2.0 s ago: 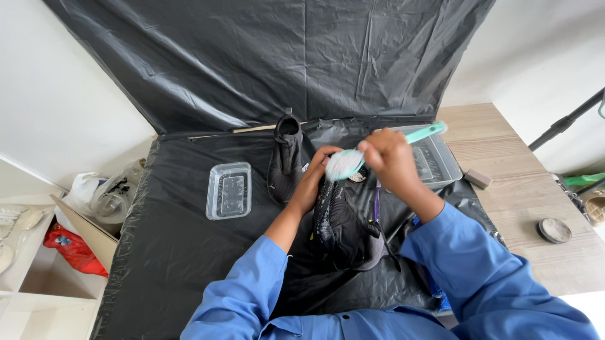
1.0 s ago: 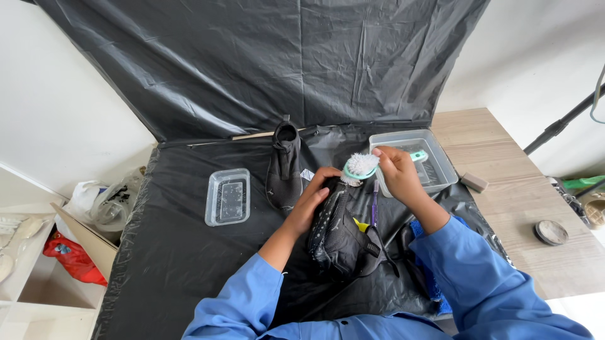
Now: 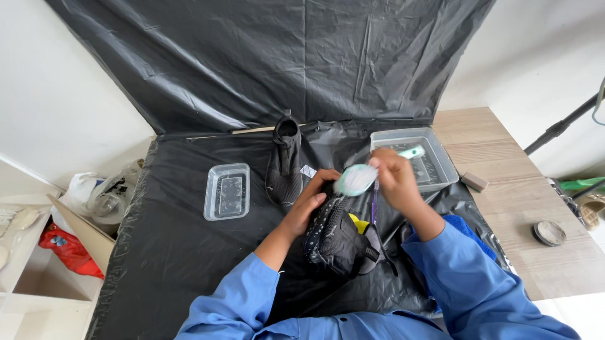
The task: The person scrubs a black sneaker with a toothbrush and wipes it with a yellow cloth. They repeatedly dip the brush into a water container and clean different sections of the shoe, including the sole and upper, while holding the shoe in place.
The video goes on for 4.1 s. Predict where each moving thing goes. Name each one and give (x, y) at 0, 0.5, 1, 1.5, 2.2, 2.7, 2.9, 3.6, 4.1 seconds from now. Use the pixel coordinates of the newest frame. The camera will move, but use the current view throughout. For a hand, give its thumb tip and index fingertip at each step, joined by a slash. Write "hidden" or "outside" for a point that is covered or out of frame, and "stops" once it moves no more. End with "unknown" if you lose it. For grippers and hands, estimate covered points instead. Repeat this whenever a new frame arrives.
black sneaker: (335, 234) (335, 236) (332, 239) (332, 238) (329, 233) (333, 219) (334, 215) (333, 209) (327, 196)
mint green long-handled brush: (380, 166) (372, 175) (362, 182) (356, 179) (358, 174) (362, 158) (375, 138) (367, 143) (359, 178)
left hand: (322, 199)/(339, 185) (324, 208)/(336, 192) (319, 213)/(336, 196) (322, 213)/(338, 196) (317, 205)/(333, 191) (330, 161)/(341, 155) (333, 156)/(342, 149) (330, 143)/(338, 144) (326, 144)/(337, 146)
right hand: (371, 163)/(380, 184) (363, 165)/(370, 188) (352, 179)/(356, 199) (351, 168)/(351, 192) (355, 166)/(352, 182) (334, 168)/(345, 181) (341, 155)/(355, 161) (333, 164)/(349, 165) (335, 206)/(348, 207)

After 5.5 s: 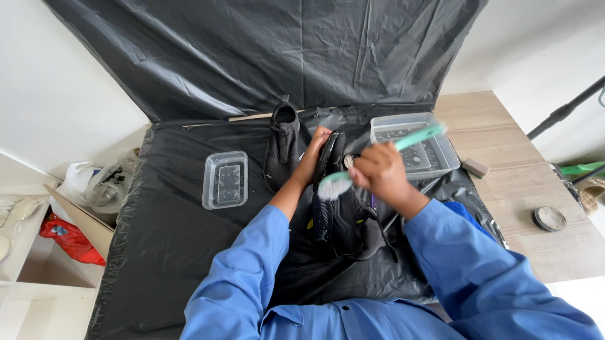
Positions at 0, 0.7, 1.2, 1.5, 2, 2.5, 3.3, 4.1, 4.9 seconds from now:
black sneaker: (337, 203) (330, 197) (324, 192) (316, 183) (324, 167) (342, 187) (342, 188) (340, 197) (337, 199)
mint green long-handled brush: (382, 154) (421, 193) (409, 205) stops
yellow and grey cloth: (370, 236) (370, 236) (366, 229) (369, 242) (348, 218) (345, 244) (347, 260) (362, 218) (347, 188)
left hand: (332, 137)/(339, 139) (309, 141)/(330, 136) (312, 142)/(315, 121) (299, 128)/(307, 117) (328, 136)/(326, 122) (337, 142)/(337, 128) (338, 140)/(338, 127) (335, 147)/(354, 135) (327, 158)/(330, 140)
right hand: (351, 176)/(363, 178) (398, 187)/(405, 182) (361, 229)/(369, 209) (378, 250)/(376, 252) (337, 210)/(362, 175) (336, 262)/(328, 255) (329, 267)/(320, 259) (319, 192)/(324, 172) (322, 175)/(330, 147)

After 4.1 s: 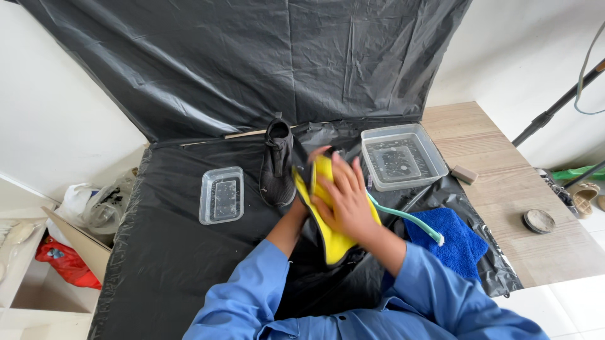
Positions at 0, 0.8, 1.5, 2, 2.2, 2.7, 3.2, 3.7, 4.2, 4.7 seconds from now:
black sneaker: (333, 208) (330, 209) (332, 214) (326, 222) (330, 221) (327, 218) (331, 214) (332, 220) (332, 212) (319, 211)
yellow and grey cloth: (335, 210) (336, 183) (383, 168) (344, 192) (371, 195) (339, 185) (339, 176) (329, 181) (373, 150) (340, 178)
left hand: (326, 159)/(344, 147) (318, 170)/(321, 153) (335, 213)/(336, 171) (341, 198)/(334, 179) (339, 205)/(339, 184) (333, 201)/(327, 182) (340, 196)/(327, 166) (339, 202)/(324, 174) (334, 199)/(323, 188) (320, 199)/(312, 184)
right hand: (311, 203)/(316, 183) (313, 186)/(320, 159) (423, 125)/(408, 113) (355, 158)/(342, 148) (384, 148)/(371, 140) (339, 164)/(325, 161) (353, 165)/(345, 143) (347, 184)/(344, 156) (388, 154)/(395, 134) (348, 178)/(336, 168)

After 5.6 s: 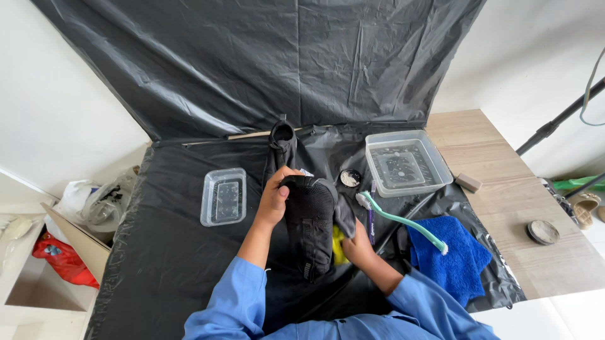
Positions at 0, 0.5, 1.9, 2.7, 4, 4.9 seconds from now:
black sneaker: (311, 222) (320, 221) (316, 211) (318, 216) stops
yellow and grey cloth: (342, 231) (346, 186) (364, 255) stops
grey-brown sponge with green pad: (467, 182) (467, 182) (465, 171) (395, 173) (392, 164) (395, 161)
left hand: (290, 192)/(299, 193) (308, 186)/(315, 185) (296, 177)/(307, 162) (316, 187)/(312, 171) (310, 187)/(307, 171) (309, 194)/(309, 178)
right hand: (341, 237)/(337, 213) (356, 202)/(345, 188) (457, 171)/(469, 167) (385, 184)/(381, 174) (388, 169)/(391, 170) (386, 166)/(394, 156)

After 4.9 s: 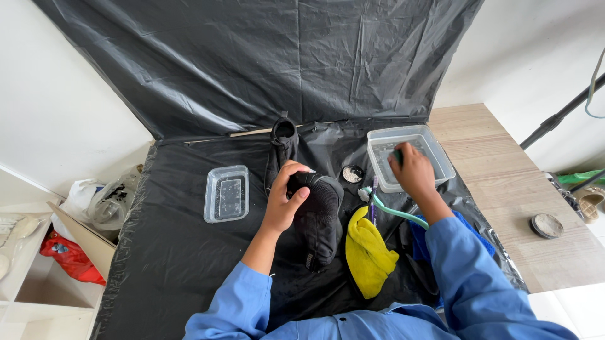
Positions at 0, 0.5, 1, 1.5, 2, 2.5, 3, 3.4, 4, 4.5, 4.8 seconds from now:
black sneaker: (319, 217) (317, 216) (313, 214) (313, 215) (311, 215) (310, 215) (314, 217) (311, 222) (309, 220) (309, 222) (307, 225)
grey-brown sponge with green pad: (397, 157) (359, 169) (357, 167) (361, 156) (359, 157) (358, 168) (370, 162) (346, 194) (332, 188) (332, 202) (335, 211)
left hand: (311, 190)/(310, 175) (308, 189)/(308, 179) (300, 189)/(302, 178) (302, 191)/(303, 178) (299, 189)/(299, 178) (298, 188)/(300, 177) (306, 188)/(310, 176) (312, 193)/(320, 187) (309, 175)/(319, 179) (302, 175)/(314, 179) (297, 175)/(307, 179)
right hand: (389, 162)/(397, 152) (358, 183)/(359, 172) (357, 173)/(359, 171) (362, 163)/(366, 157) (361, 157)/(359, 153) (358, 169)/(356, 169) (378, 165)/(371, 155) (351, 206)/(344, 194) (343, 199)/(330, 197) (341, 213)/(327, 210) (341, 219)/(333, 219)

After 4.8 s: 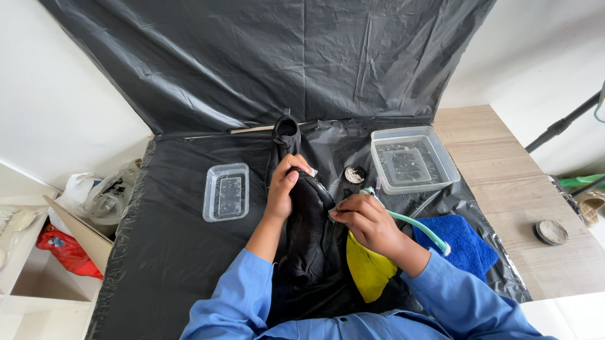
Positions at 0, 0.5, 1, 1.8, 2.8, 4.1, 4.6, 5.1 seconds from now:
black sneaker: (307, 227) (311, 228) (313, 227) (315, 231) (310, 225) (308, 212) stops
grey-brown sponge with green pad: (336, 213) (341, 213) (336, 208) (343, 207) (342, 216) (362, 167) (338, 196) (334, 194)
left hand: (297, 176)/(308, 179) (304, 183)/(314, 183) (308, 185)/(317, 186) (310, 189)/(318, 189) (294, 179)/(307, 181) (311, 165)/(305, 159) (322, 167)/(315, 157) (314, 164)/(308, 157)
right hand: (342, 222)/(334, 221) (347, 217)/(341, 218) (341, 211)/(333, 210) (348, 213)/(344, 214) (346, 222)/(341, 221) (362, 167)/(361, 164) (344, 209)/(341, 200) (336, 204)/(333, 201)

